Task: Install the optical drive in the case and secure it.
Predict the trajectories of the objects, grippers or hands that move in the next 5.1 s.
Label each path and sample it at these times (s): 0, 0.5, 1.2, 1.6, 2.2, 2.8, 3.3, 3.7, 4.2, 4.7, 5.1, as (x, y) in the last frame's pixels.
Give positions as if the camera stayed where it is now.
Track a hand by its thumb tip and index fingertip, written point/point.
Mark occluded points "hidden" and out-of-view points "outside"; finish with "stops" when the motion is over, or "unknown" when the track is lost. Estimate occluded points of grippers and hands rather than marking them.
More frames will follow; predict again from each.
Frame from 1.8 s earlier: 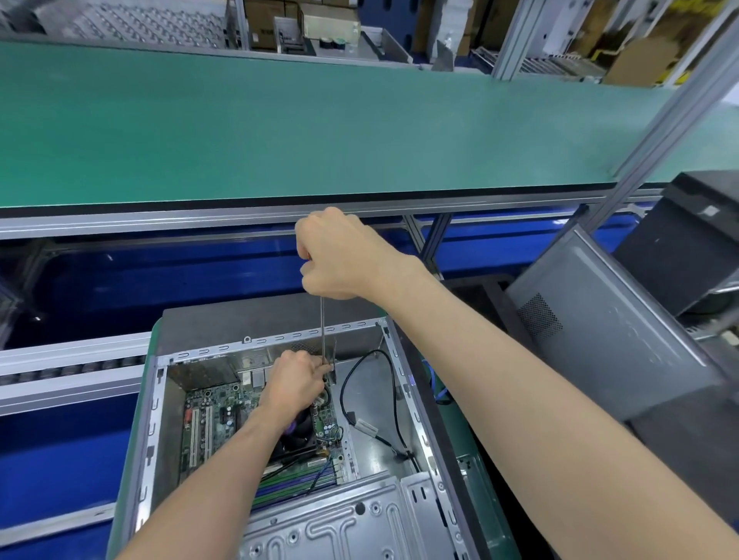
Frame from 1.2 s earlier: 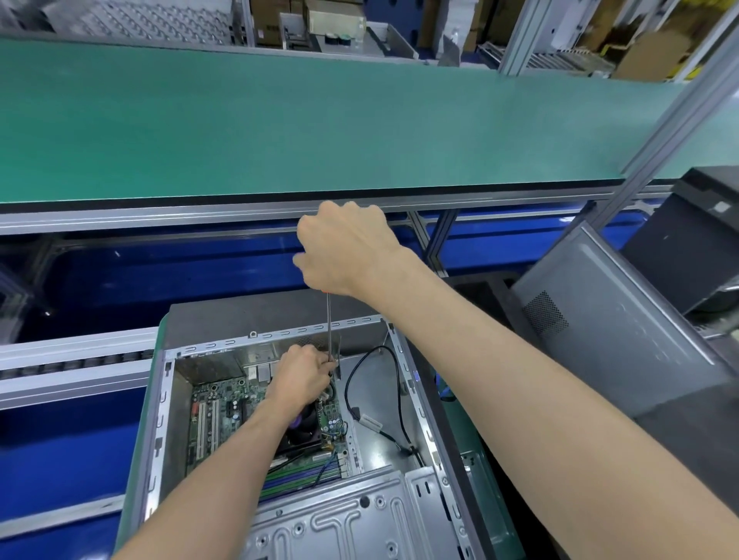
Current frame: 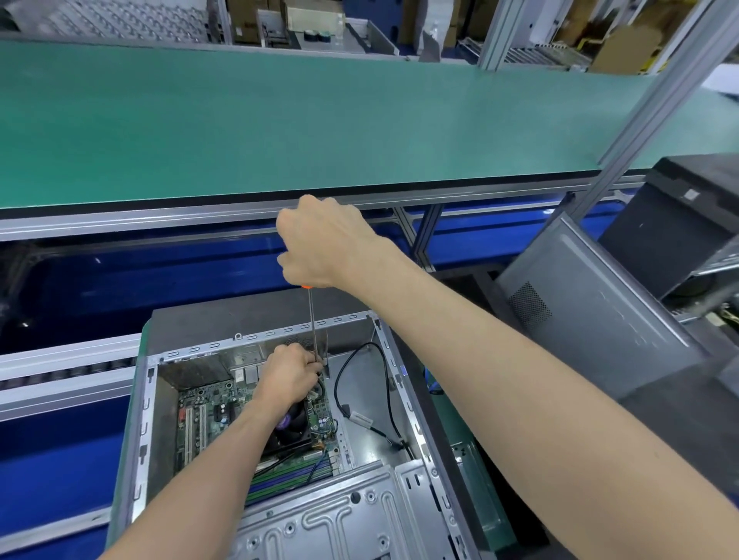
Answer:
long orange-handled screwdriver: (309, 293) (320, 293) (319, 295) (321, 293) (318, 298) (322, 295) (326, 301) (327, 297) (325, 298) (327, 304) (335, 296)
right hand: (294, 247)/(303, 237) (320, 258)/(311, 246) (306, 254)/(315, 245) (315, 257)/(318, 247) (304, 253)/(306, 243) (297, 242)/(320, 242) (321, 262)/(318, 248) (324, 261)/(317, 249) (310, 243)/(321, 242) (315, 262)/(317, 243) (331, 259)/(333, 246)

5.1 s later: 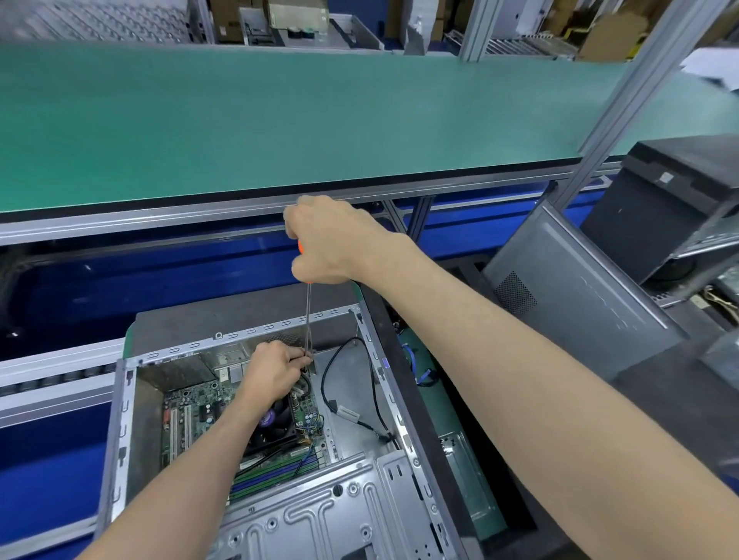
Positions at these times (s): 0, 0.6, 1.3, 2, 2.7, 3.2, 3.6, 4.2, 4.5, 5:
long orange-handled screwdriver: (309, 290) (301, 287) (295, 295) (299, 291) (307, 283) (294, 288) (317, 286) (324, 285) (285, 222) (400, 308)
left hand: (304, 357)/(306, 358) (300, 356)/(305, 356) (298, 357)/(305, 359) (300, 359)/(305, 359) (304, 358)/(305, 356) (303, 360)/(304, 362) (270, 361)/(288, 356) (268, 368)/(270, 386) (258, 374)/(255, 402) (241, 317)/(246, 346)
right hand: (303, 253)/(306, 240) (288, 234)/(299, 234) (289, 255)/(283, 243) (281, 251)/(289, 233) (300, 226)/(307, 224) (277, 230)/(293, 234) (315, 254)/(316, 235) (317, 253)/(315, 230) (262, 164)/(236, 92) (306, 311)/(306, 298)

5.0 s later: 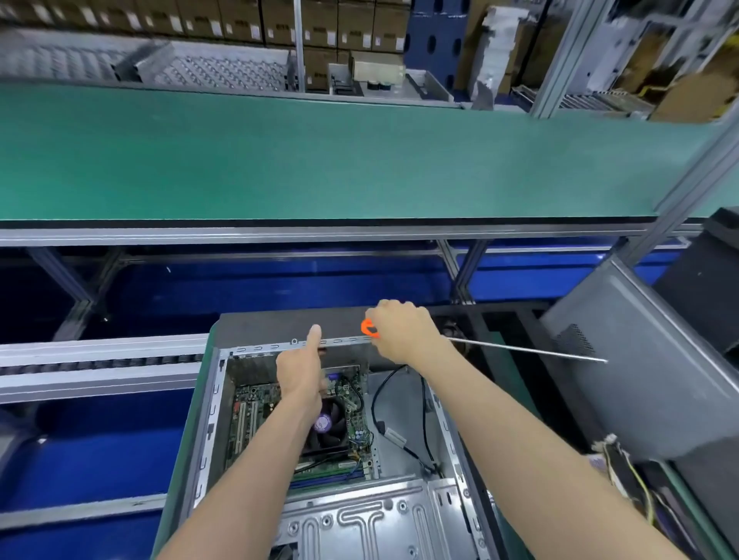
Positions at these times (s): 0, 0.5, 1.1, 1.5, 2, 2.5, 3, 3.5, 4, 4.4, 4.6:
long orange-handled screwdriver: (462, 341) (488, 350) (525, 413) (508, 340) (507, 348) (496, 387) (405, 378) (384, 380) (393, 356) (365, 336) (303, 316)
open metal computer case: (335, 464) (339, 461) (286, 401) (275, 391) (292, 388) (332, 397) (323, 398) stops
left hand: (316, 328)/(316, 354) (350, 334)/(350, 344) (413, 361)/(398, 349) (403, 406)/(397, 394) (396, 436)/(393, 414) (362, 422)/(333, 457) (269, 366)/(321, 353) (264, 348)/(295, 347) (295, 372)/(302, 367) (308, 387)/(310, 375) (304, 386)/(304, 380)
right hand: (374, 330)/(375, 319) (415, 347)/(410, 342) (424, 434)/(432, 414) (421, 349)/(423, 338) (425, 372)/(425, 356) (404, 425)/(402, 420) (314, 387)/(311, 384) (300, 386)/(303, 380) (289, 366)/(308, 348) (258, 346)/(273, 334) (174, 323)/(205, 303)

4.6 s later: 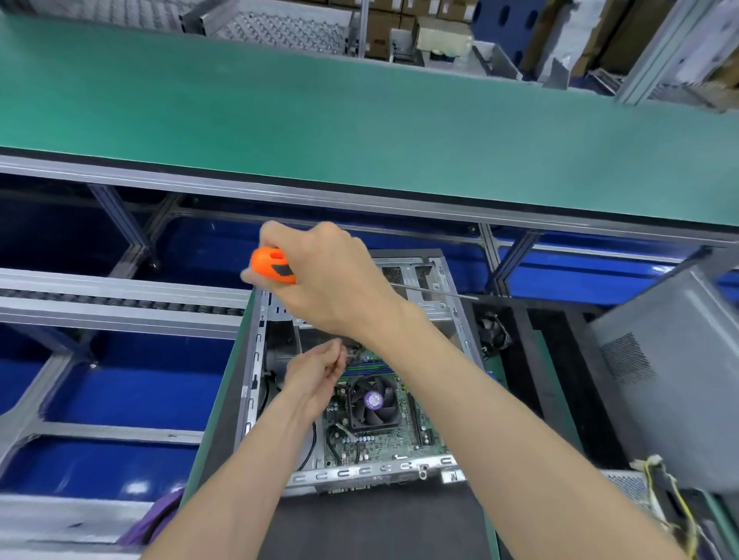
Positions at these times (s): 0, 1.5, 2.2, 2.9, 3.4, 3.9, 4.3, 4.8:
long orange-handled screwdriver: (364, 281) (423, 307) (396, 271) (396, 187) (356, 227) (328, 277) (326, 277) (320, 281)
left hand: (342, 353)/(343, 347) (302, 337)/(308, 335) (308, 359)/(312, 355) (316, 360)/(313, 347) (316, 360)/(312, 343) (313, 368)/(314, 350) (314, 362)/(313, 343) (320, 354)/(317, 342)
right hand: (241, 269)/(271, 254) (480, 270)/(482, 274) (412, 230)/(426, 211) (406, 133)/(428, 105) (360, 182)/(365, 155) (321, 234)/(321, 212) (322, 238)/(319, 216) (316, 242)/(312, 223)

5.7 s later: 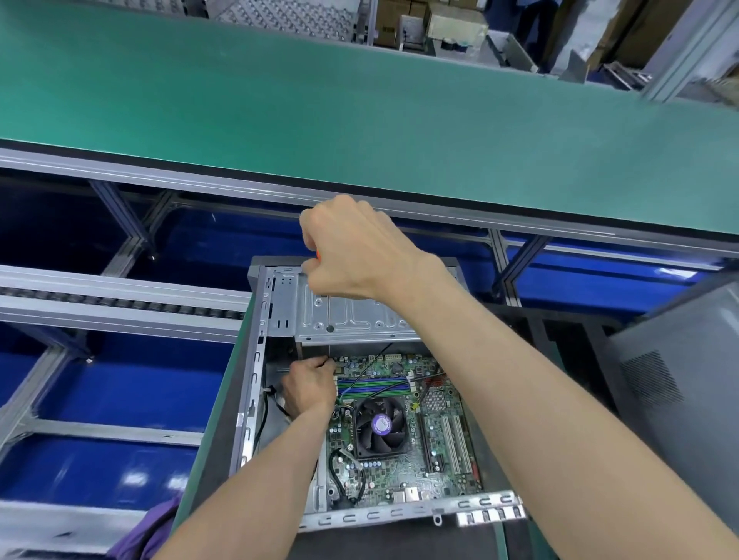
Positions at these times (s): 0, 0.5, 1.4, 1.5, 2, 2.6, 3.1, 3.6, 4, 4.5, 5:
left hand: (330, 358)/(323, 354) (330, 358)/(325, 355) (320, 372)/(325, 355) (316, 372)/(324, 353) (321, 366)/(322, 354) stops
right hand: (321, 256)/(324, 241) (325, 257)/(331, 254) (327, 240)/(346, 244) (323, 241)/(347, 243) (333, 266)/(328, 249) (324, 247)/(335, 238) (319, 246)/(334, 239) (336, 267)/(336, 255) (336, 265)/(333, 253) (332, 259)/(333, 251) (335, 259)/(341, 249)

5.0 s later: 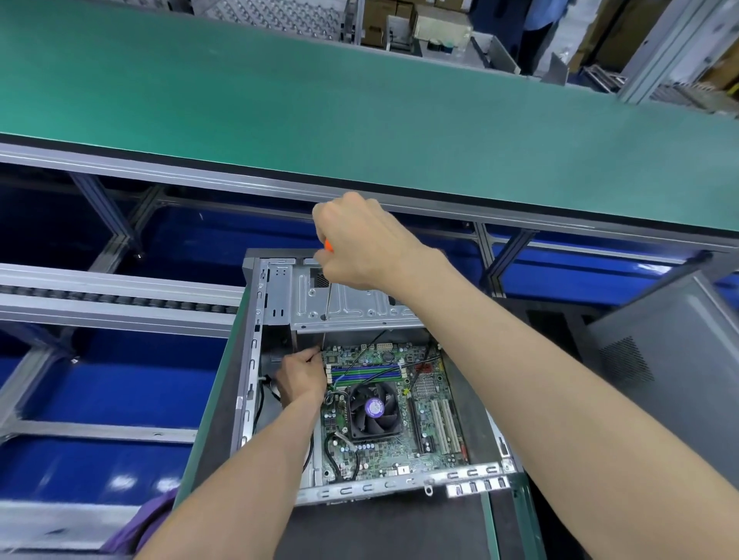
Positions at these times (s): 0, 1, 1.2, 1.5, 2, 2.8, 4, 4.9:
long orange-handled screwdriver: (330, 286) (329, 284) (331, 282) (333, 283) (329, 280) (338, 274) (384, 212) (413, 252)
left hand: (314, 354)/(315, 346) (316, 352)/(317, 345) (314, 353)/(315, 346) (315, 351)/(314, 344) (314, 349)/(318, 343) (305, 358)/(314, 359) (320, 345)/(320, 334) (323, 339)/(327, 336)
right hand: (330, 246)/(336, 237) (335, 250)/(331, 233) (327, 244)/(336, 230) (336, 246)/(333, 230) (311, 235)/(323, 220) (341, 229)/(334, 201) (352, 254)/(348, 279) (366, 290)/(349, 307)

